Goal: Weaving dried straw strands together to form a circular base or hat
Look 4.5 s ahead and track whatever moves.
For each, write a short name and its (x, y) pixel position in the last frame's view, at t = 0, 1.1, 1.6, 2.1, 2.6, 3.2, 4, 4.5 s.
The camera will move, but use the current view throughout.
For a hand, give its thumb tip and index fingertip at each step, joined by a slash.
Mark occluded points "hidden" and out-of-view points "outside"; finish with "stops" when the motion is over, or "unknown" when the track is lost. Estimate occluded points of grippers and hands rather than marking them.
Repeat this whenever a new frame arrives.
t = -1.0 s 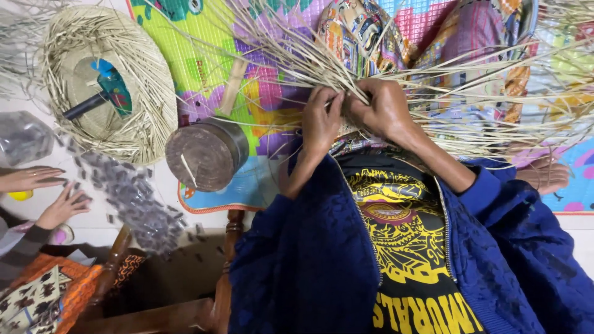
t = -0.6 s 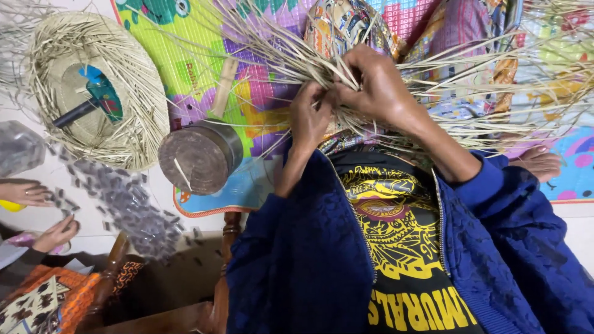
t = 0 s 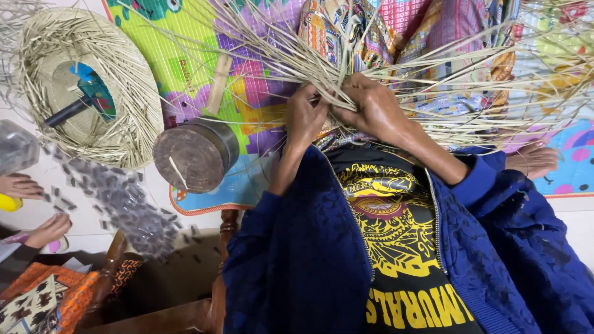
partly woven bundle of straw strands: (332, 97) (341, 93) (336, 86) (329, 85) (338, 99) (337, 96) (331, 83) (334, 89)
left hand: (331, 93)/(328, 96) (328, 88)/(331, 96) (333, 92)/(331, 83) (330, 100)/(327, 85) (329, 94)/(335, 88) (332, 95)/(333, 93) (334, 96)/(327, 86) (332, 102)/(325, 87)
right hand: (338, 107)/(346, 107) (344, 100)/(346, 105) (333, 88)/(332, 79) (333, 77)/(340, 82) (349, 129)/(353, 124) (346, 109)/(364, 114) (335, 92)/(344, 73) (347, 83)/(351, 87)

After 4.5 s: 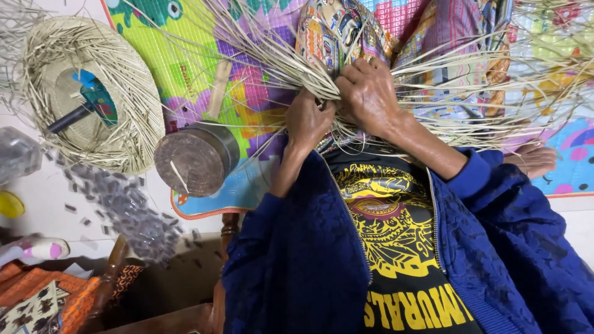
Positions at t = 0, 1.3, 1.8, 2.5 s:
partly woven bundle of straw strands: (330, 91) (329, 69) (322, 80) (315, 81)
left hand: (328, 104)/(321, 89) (315, 77)/(311, 66) (239, 19)/(236, 23) (302, 108)/(301, 98)
right hand: (342, 85)/(346, 89) (309, 117)/(338, 90) (336, 98)/(337, 93) (331, 102)/(334, 92)

